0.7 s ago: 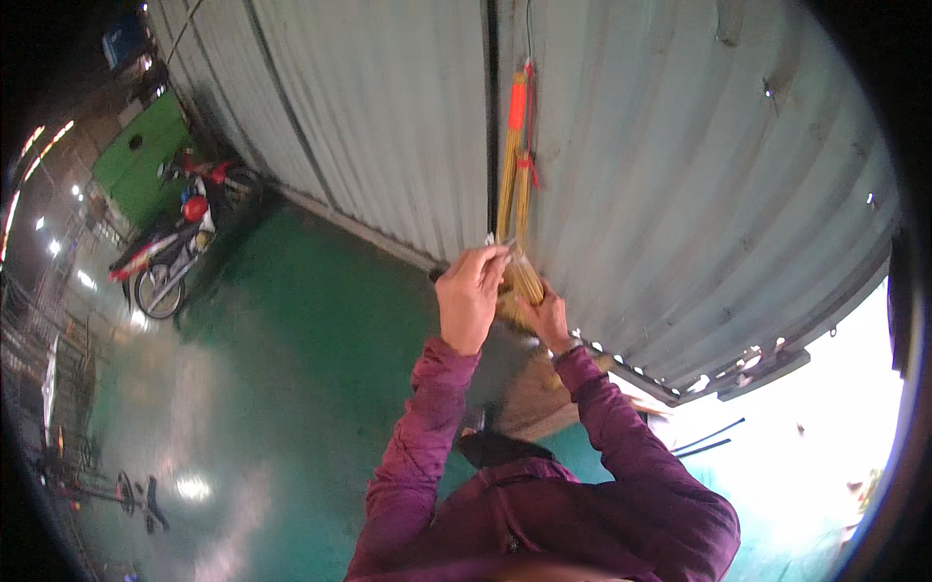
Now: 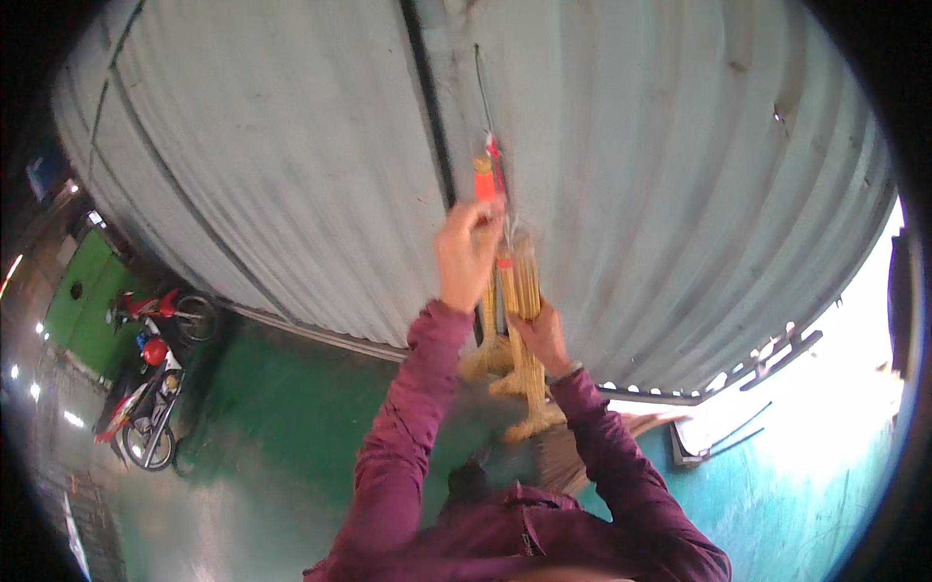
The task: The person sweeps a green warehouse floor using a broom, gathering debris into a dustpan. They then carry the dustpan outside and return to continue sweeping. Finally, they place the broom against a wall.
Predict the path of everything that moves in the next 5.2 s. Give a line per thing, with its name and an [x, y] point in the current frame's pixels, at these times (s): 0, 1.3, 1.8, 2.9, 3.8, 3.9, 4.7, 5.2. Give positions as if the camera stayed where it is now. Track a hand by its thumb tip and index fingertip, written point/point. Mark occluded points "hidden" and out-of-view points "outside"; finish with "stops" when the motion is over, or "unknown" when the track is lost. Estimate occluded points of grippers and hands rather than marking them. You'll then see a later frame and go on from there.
yellow grass broom with white string loop: [530, 335] [520, 280] [521, 277] [489, 304] stops
left hand: [502, 219]/[496, 200] [479, 135]/[472, 99] [493, 129]/[490, 97] [584, 402]/[596, 395] [625, 552]/[627, 548] [631, 550]/[633, 547] [685, 539]/[667, 544] [678, 523]/[665, 521]
right hand: [517, 316]/[526, 294] [496, 239]/[505, 241] [497, 226]/[512, 220] outside outside outside [740, 505]/[735, 501] [686, 451]/[685, 444]

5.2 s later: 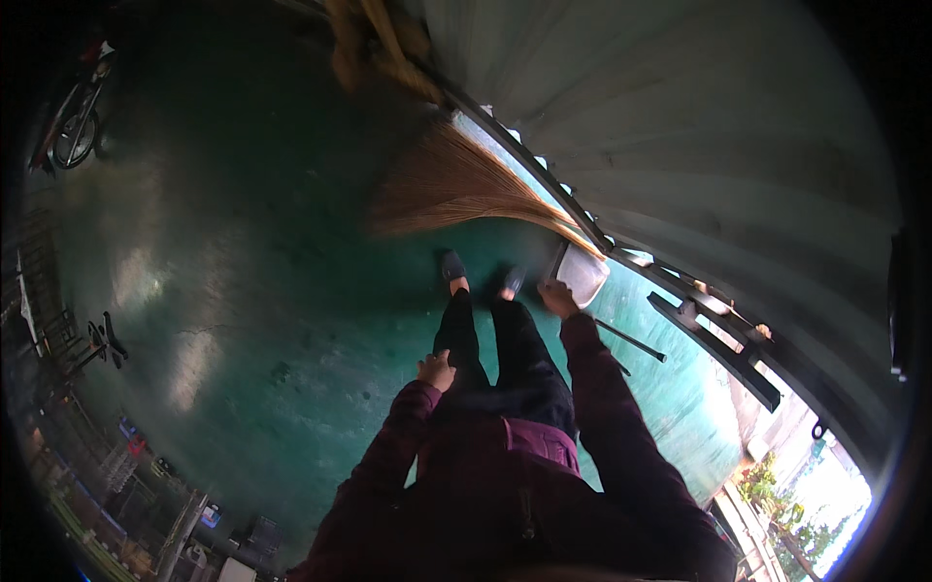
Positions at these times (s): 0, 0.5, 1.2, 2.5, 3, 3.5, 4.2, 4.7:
brown fan-shaped stick broom: [466, 186] [466, 186] [457, 189] [438, 178] [354, 215] [468, 301] outside [643, 553]
left hand: [454, 371]/[446, 352] [488, 351]/[460, 326] [470, 317]/[448, 294] [474, 333]/[454, 310] [461, 355]/[443, 329] [417, 355]/[416, 344] [605, 495]/[620, 484] [658, 508]/[662, 507]
right hand: [536, 291]/[545, 281] [519, 227]/[523, 210] [551, 219]/[553, 209] [507, 186]/[513, 195] [446, 220]/[441, 215] [565, 400]/[545, 390] [627, 572]/[635, 563] [633, 533]/[631, 533]

